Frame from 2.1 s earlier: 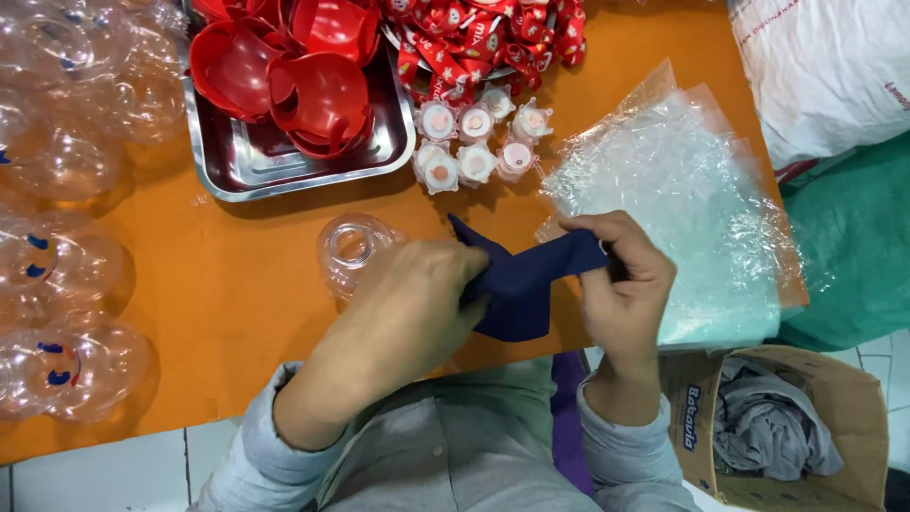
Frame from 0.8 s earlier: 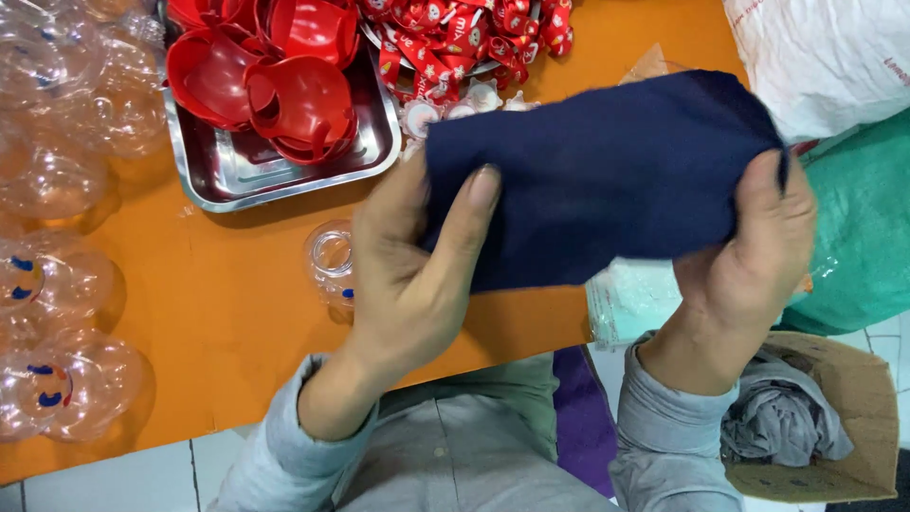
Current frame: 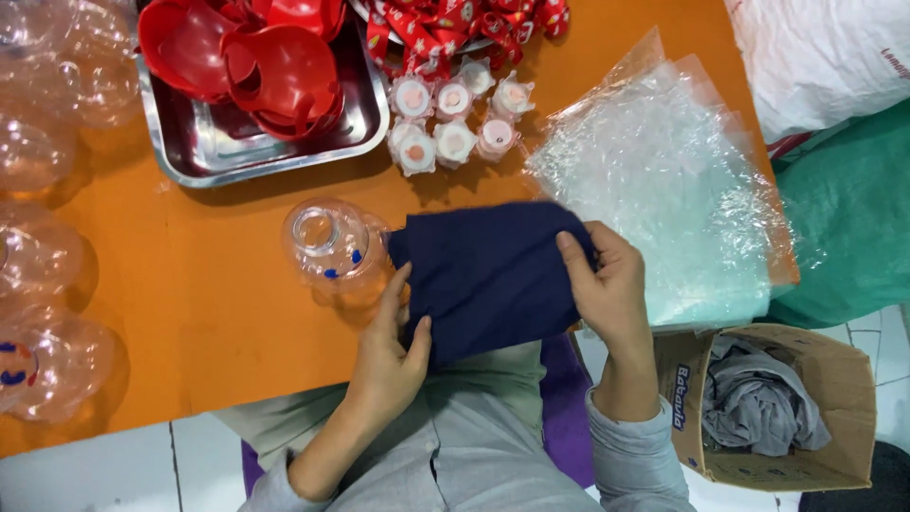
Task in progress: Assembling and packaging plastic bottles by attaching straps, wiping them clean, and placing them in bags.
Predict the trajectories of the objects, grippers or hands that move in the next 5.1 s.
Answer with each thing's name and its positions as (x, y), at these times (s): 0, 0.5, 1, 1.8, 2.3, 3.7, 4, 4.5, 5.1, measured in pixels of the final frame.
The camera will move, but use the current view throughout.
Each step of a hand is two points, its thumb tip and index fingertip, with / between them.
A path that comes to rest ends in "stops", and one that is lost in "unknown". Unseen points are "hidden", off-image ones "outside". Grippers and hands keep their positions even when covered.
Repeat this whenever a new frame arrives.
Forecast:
navy blue cloth: (491, 279) (476, 268) (508, 290) (504, 275) (511, 271) (498, 260) (509, 257) (523, 265) (504, 278)
left hand: (424, 321)/(408, 269) (436, 327)/(423, 280) (441, 356)/(399, 292) (506, 353)/(496, 273) (489, 328)/(512, 274) (451, 309)/(453, 304) (443, 310)/(433, 280) (500, 268)/(488, 256) (484, 268)/(490, 279)
right hand: (561, 236)/(554, 247) (487, 331)/(499, 275) (564, 261)/(553, 249) (559, 260)/(571, 213) (579, 268)/(566, 231) (469, 325)/(469, 277) (526, 300)/(509, 275) (518, 309)/(519, 286) (510, 299)/(510, 264)

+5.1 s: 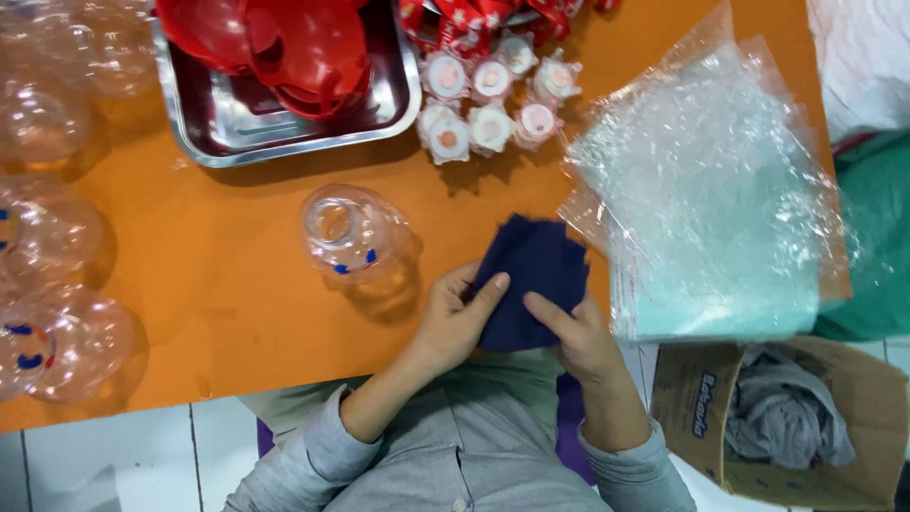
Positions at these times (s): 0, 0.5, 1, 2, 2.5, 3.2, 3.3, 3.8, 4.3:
navy blue cloth: (530, 279) (508, 177) (363, 288) (327, 283) (360, 286) (430, 214) (425, 214) (352, 274) (381, 244)
clear plastic bottle with painted face: (354, 239) (354, 239) (331, 234) (380, 258) (358, 243) (390, 292) (385, 290) (357, 279) (372, 284)
left hand: (511, 269)/(515, 281) (381, 283)/(268, 227) (372, 285)/(347, 237) (380, 269)/(367, 243) (378, 284)/(360, 247) (390, 323)/(392, 293) (391, 315)/(392, 281) (390, 315)/(367, 276) (408, 300)/(363, 250)
right hand: (534, 300)/(536, 263) (527, 202)/(521, 181) (366, 317)/(368, 250) (333, 286)/(307, 233) (367, 305)/(338, 259) (451, 236)/(426, 224) (442, 247)/(415, 236) (369, 308)/(343, 253) (389, 260)/(390, 228)

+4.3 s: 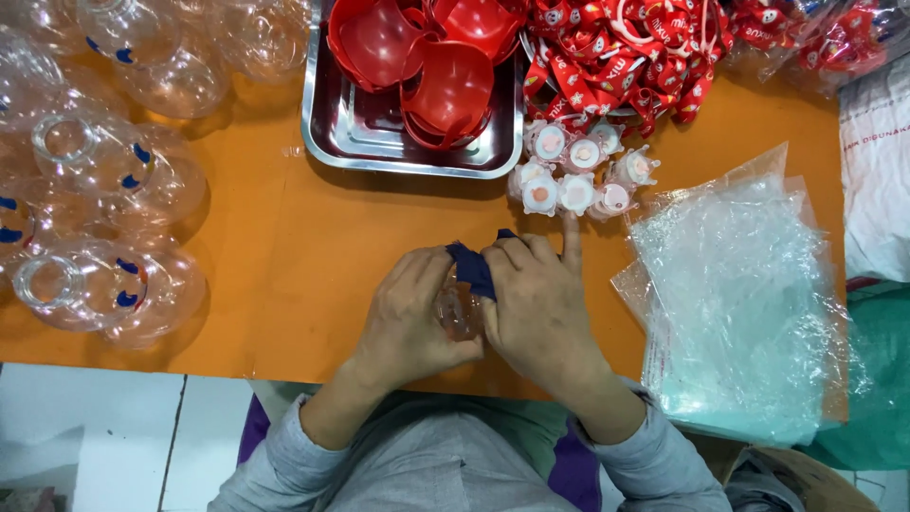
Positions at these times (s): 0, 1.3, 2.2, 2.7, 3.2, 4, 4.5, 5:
navy blue cloth: (475, 269) (486, 306) (507, 304) (540, 295) (473, 301) (514, 295) (527, 287) (515, 289)
clear plastic bottle with painted face: (461, 303) (449, 271) (465, 278) (486, 275) (472, 258) (465, 286) (484, 265) (467, 267)
left hand: (487, 326)/(461, 270) (447, 287)/(412, 230) (493, 326)/(465, 274) (452, 291)/(456, 239) (433, 273)/(440, 238) (425, 270)/(448, 261) (465, 299)/(467, 250) (445, 266)/(467, 254)
right hand: (481, 285)/(484, 257) (502, 326)/(489, 291) (476, 357)/(519, 286) (518, 339)/(538, 272) (444, 335)/(474, 291) (499, 326)/(529, 276) (483, 325)/(530, 272) (489, 353)/(529, 276)

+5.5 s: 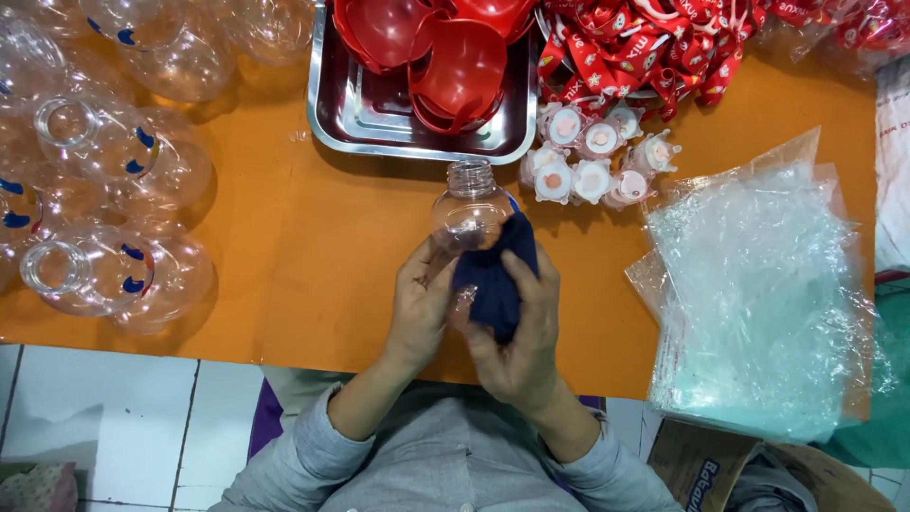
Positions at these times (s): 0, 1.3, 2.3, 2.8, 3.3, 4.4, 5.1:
navy blue cloth: (496, 280) (458, 313) (520, 296) (457, 305) (476, 293) (507, 271) (500, 290)
clear plastic bottle with painted face: (471, 245) (458, 246) (485, 258) (460, 233) (443, 231) (459, 257) (456, 256)
left hand: (463, 259)/(472, 233) (447, 258)/(455, 226) (477, 283)/(465, 271) (416, 222)/(461, 205) (386, 216)/(445, 200) (459, 294)/(457, 240) (421, 266)/(454, 233)
right hand: (474, 319)/(507, 257) (424, 363)/(459, 306) (497, 334)/(526, 280) (426, 368)/(454, 302) (445, 364)/(473, 294) (507, 342)/(506, 252) (544, 335)/(502, 269)

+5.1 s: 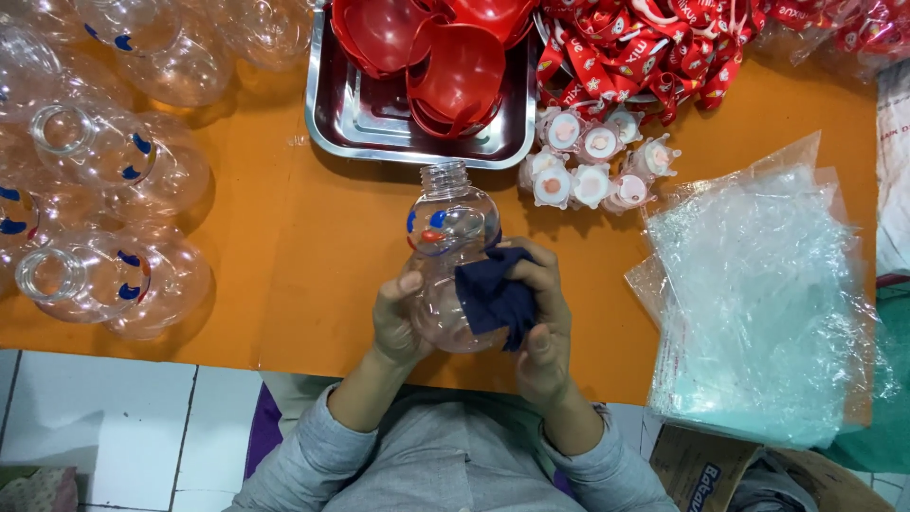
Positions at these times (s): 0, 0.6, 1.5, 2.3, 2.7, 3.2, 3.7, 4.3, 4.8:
navy blue cloth: (498, 293) (495, 296) (490, 280) (482, 263) (474, 283) (517, 276) (486, 317) (540, 256) (525, 283)
clear plastic bottle with painted face: (454, 259) (472, 246) (461, 245) (461, 302) (467, 261) (464, 308) (464, 365) (487, 296) (472, 273)
left hand: (419, 268)/(452, 235) (443, 260)/(475, 241) (456, 267)/(460, 240) (476, 304)/(460, 306) (428, 278)/(455, 261) (425, 296)/(470, 281) (439, 301)/(428, 328) (488, 347)/(459, 258) (492, 327)/(429, 252)
right hand: (542, 338)/(500, 272) (441, 338)/(506, 274) (501, 318)/(491, 277) (440, 320)/(456, 261) (459, 390)/(457, 291) (520, 362)/(535, 257) (499, 424)/(473, 313) (525, 287)/(531, 246) (513, 339)/(508, 278)

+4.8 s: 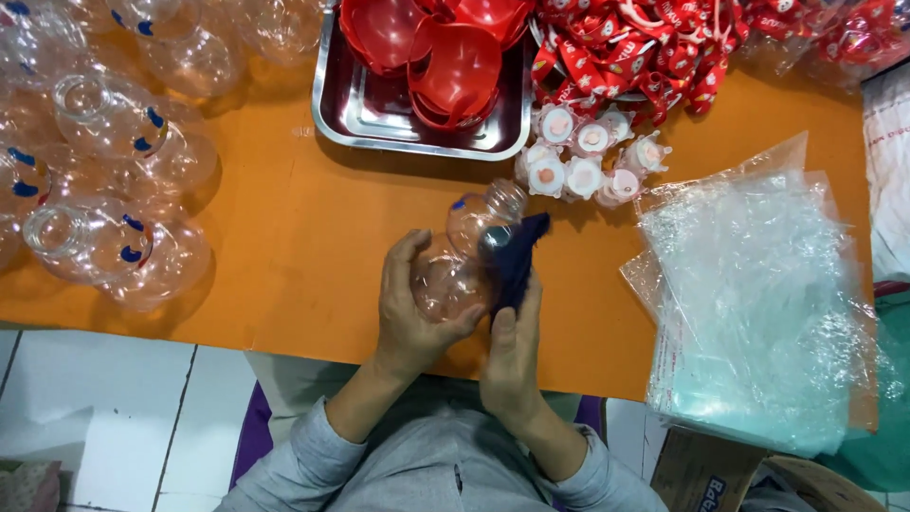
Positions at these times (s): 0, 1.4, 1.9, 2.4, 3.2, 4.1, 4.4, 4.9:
navy blue cloth: (516, 260) (478, 284) (491, 295) (513, 293) (465, 296) (509, 300) (509, 295) (507, 292)
clear plastic bottle with painted face: (466, 256) (449, 250) (456, 268) (466, 288) (437, 253) (477, 283) stops
left hand: (485, 308)/(424, 235) (460, 306)/(432, 248) (470, 323)/(442, 249) (455, 338)/(450, 274) (453, 294)/(437, 246) (428, 284)/(437, 231) (409, 259)/(427, 255) (448, 304)/(447, 253)
right hand: (503, 312)/(501, 259) (485, 359)/(484, 267) (492, 306)/(493, 288) (512, 292)/(500, 278) (467, 325)/(458, 308) (510, 294)/(490, 288) (505, 297)/(498, 274) (501, 301)/(496, 262)

